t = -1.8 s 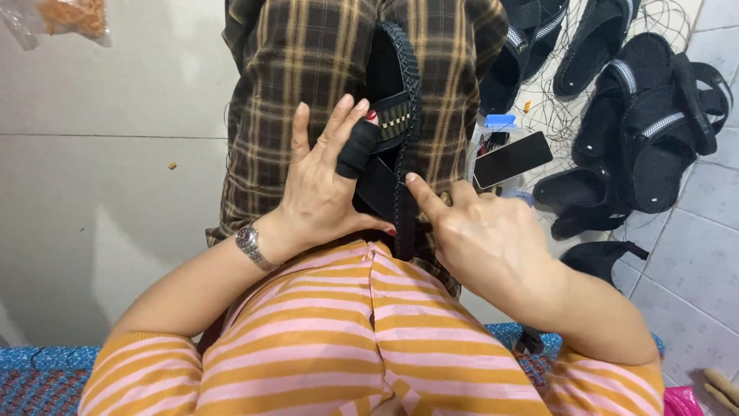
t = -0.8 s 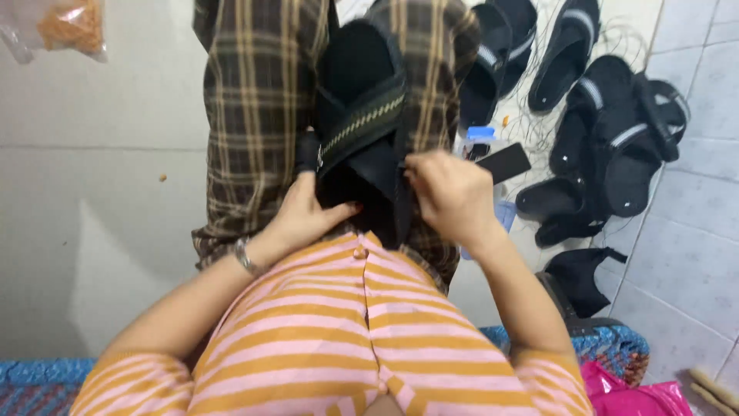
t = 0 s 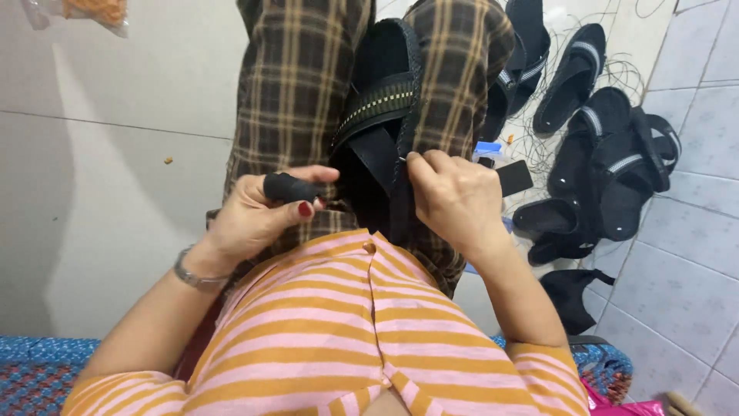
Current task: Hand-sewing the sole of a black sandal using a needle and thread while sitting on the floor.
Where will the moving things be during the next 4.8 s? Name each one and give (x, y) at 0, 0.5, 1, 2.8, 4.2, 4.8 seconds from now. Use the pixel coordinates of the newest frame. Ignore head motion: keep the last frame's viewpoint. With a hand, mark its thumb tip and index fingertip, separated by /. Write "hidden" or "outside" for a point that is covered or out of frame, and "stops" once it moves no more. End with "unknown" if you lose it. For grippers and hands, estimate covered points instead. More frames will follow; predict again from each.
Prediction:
black sandal with olive and gold strap: (379, 125) (386, 130) (409, 131) (423, 113) stops
sewing awl with wooden handle: (408, 162) (404, 177) (433, 188) (691, 203) (490, 185) (491, 124)
black sewing thread: hidden (380, 174) (366, 192) hidden (212, 139) hidden
left hand: (318, 206)/(323, 194) (353, 193)/(348, 185) (350, 201)/(352, 184) (258, 171)/(257, 154) (202, 147)/(185, 121) (321, 172)/(311, 161)
right hand: (420, 166)/(413, 161) (420, 177)/(418, 183) (469, 219)/(444, 187) (627, 175)/(629, 142) (461, 182)/(465, 158) (461, 138)/(486, 127)

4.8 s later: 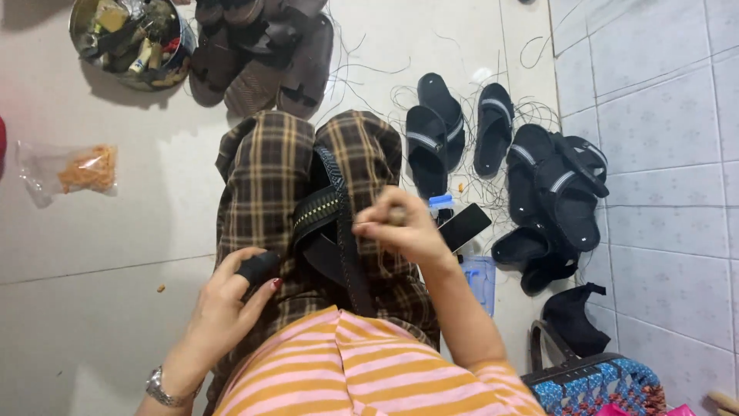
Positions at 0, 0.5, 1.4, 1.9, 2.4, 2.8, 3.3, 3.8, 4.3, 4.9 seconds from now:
black sandal with olive and gold strap: (329, 222) (329, 222) (297, 237) (309, 244) (323, 245) (328, 234) (328, 234) (323, 231) (327, 232) (328, 235)
sewing awl with wooden handle: (393, 216) (642, 305) (312, 238) (334, 263) (349, 265) (407, 338) (376, 271) (373, 268) (366, 268) (357, 271)
black sewing thread: hidden hidden hidden hidden hidden hidden (332, 279) (180, 259) (176, 265) (177, 270)
left hand: (273, 289)/(264, 281) (310, 282)/(308, 257) (341, 325)/(317, 271) (343, 343)/(323, 275) (343, 346)/(327, 282) (345, 353)/(361, 279) (55, 300)/(34, 317) (312, 285)/(320, 271) (321, 292)/(323, 280) (322, 296)/(326, 283)
right hand: (375, 232)/(389, 219) (629, 306)/(656, 301) (312, 237)/(302, 187) (321, 253)/(311, 204) (333, 256)/(334, 207) (381, 352)/(372, 350) (391, 284)/(365, 256) (381, 284)/(349, 260) (388, 285)/(356, 252) (378, 287)/(349, 262)

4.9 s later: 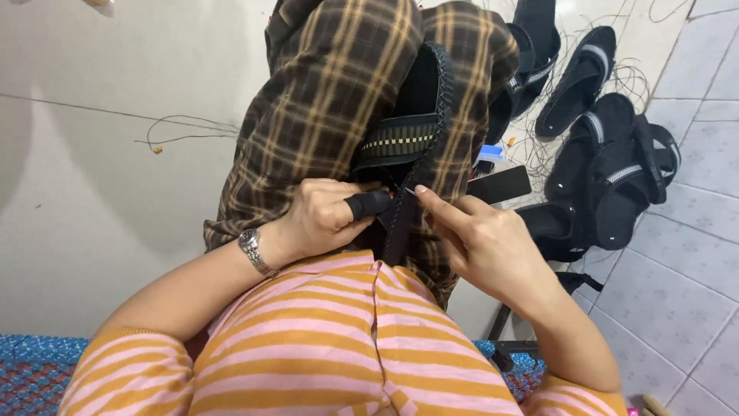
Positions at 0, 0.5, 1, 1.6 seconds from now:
black sandal with olive and gold strap: (404, 144) (399, 141) (417, 146) (457, 106)
sewing awl with wooden handle: (425, 201) (408, 190) (416, 195) (446, 176)
black sewing thread: (202, 127) (205, 138) (222, 115) (287, 40)
left hand: (371, 213)/(383, 202) (369, 205)/(377, 197) (381, 203)/(351, 204) (401, 210)/(426, 184)
right hand: (444, 226)/(420, 187) (418, 205)/(407, 188) (432, 216)/(428, 196) (452, 192)/(456, 171)

